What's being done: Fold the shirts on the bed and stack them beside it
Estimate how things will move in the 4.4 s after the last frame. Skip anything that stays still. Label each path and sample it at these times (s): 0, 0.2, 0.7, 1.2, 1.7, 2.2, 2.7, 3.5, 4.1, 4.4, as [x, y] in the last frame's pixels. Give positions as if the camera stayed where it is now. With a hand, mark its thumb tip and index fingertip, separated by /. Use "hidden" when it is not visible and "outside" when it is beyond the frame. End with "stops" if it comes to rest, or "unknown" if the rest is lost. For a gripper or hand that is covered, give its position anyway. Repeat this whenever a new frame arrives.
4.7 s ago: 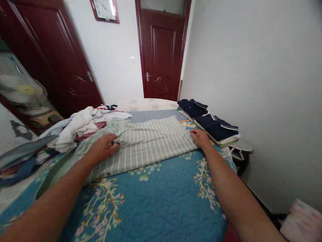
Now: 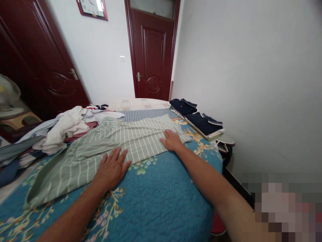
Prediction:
green shirt with white stripes: [122, 144] [123, 143] [124, 143] [124, 143] [124, 143] [124, 143] [124, 144] [130, 145] stops
right hand: [161, 139]/[163, 132] [178, 132]/[178, 128] [192, 141]/[191, 139] [189, 136]/[188, 136] [190, 133]/[190, 132] [194, 135]/[191, 134] [183, 135]/[182, 130] [164, 137]/[167, 132] [177, 132]/[181, 130] [177, 132]/[181, 130]

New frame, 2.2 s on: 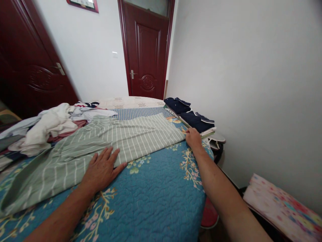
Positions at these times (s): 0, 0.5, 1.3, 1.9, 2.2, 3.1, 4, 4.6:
left hand: [124, 163]/[119, 150] [125, 163]/[119, 150] [116, 160]/[113, 151] [77, 157]/[67, 151] [75, 147]/[76, 139] [81, 148]/[84, 133] [82, 152]/[85, 132] [81, 154]/[90, 138]
right hand: [188, 134]/[184, 132] [177, 133]/[176, 128] [158, 136]/[161, 131] [171, 131]/[175, 128] [171, 131]/[175, 129] [103, 141]/[105, 130] [98, 147]/[106, 142] [109, 141]/[104, 139]

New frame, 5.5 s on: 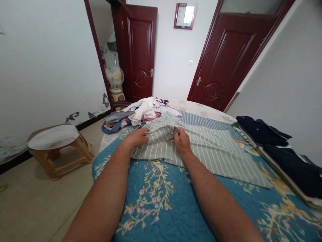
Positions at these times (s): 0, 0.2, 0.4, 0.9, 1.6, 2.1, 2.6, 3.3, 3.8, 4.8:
left hand: [147, 137]/[150, 132] [147, 135]/[147, 135] [145, 137]/[146, 134] [142, 139]/[146, 139] [145, 137]/[147, 140] [147, 137]/[149, 139] [151, 145]/[156, 140] [154, 140]/[158, 137] [152, 150]/[156, 146] [173, 147]/[168, 139]
right hand: [175, 131]/[173, 130] [174, 134]/[172, 130] [178, 135]/[174, 130] [179, 152]/[174, 150] [173, 156]/[170, 154] [169, 156]/[169, 154] [179, 141]/[178, 136] [176, 144]/[175, 141] [171, 162]/[171, 162] [171, 151]/[171, 142]

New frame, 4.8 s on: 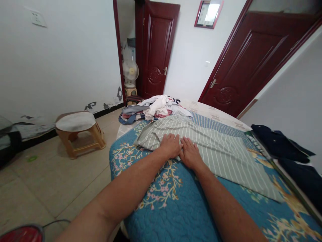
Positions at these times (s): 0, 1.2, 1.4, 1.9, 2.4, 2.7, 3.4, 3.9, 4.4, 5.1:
green shirt with white stripes: [194, 142] [193, 140] [194, 141] [195, 144] [193, 143] [194, 143] [195, 143] [190, 141] [185, 142] [189, 142]
left hand: [183, 145]/[179, 137] [183, 147]/[183, 138] [187, 150]/[183, 140] [188, 151]/[182, 139] unknown
right hand: [180, 149]/[181, 140] [188, 144]/[195, 139] [189, 145]/[196, 140] [199, 149]/[206, 144] [234, 160]/[241, 159] [235, 160]/[242, 160] [235, 159]/[243, 158] [241, 158]/[250, 160] [244, 159]/[252, 163] [244, 159]/[253, 161]

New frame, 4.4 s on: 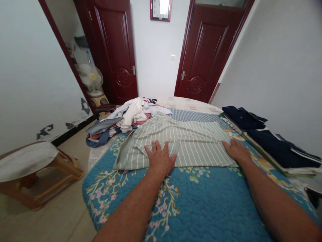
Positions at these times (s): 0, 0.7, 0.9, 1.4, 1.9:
green shirt with white stripes: [172, 143] [176, 141] [179, 141] [186, 140] [185, 140]
left hand: [175, 154]/[166, 142] [171, 150]/[162, 142] [164, 148]/[156, 141] [162, 147]/[154, 140] [162, 147]/[150, 139]

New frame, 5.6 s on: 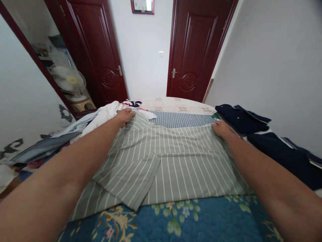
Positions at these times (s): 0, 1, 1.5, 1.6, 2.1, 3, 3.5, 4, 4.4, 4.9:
green shirt with white stripes: [158, 160] [159, 168] [161, 166] [161, 167] [162, 169] [159, 172] [157, 173] [158, 174] [159, 171] [160, 168]
left hand: [137, 115]/[134, 114] [111, 174]/[115, 173] [123, 174]/[132, 165] [120, 182]/[135, 170] [121, 189]/[130, 182] [128, 190]/[133, 184] [124, 182]/[132, 179] [109, 166]/[116, 161] [93, 146]/[99, 140] [107, 147]/[108, 145]

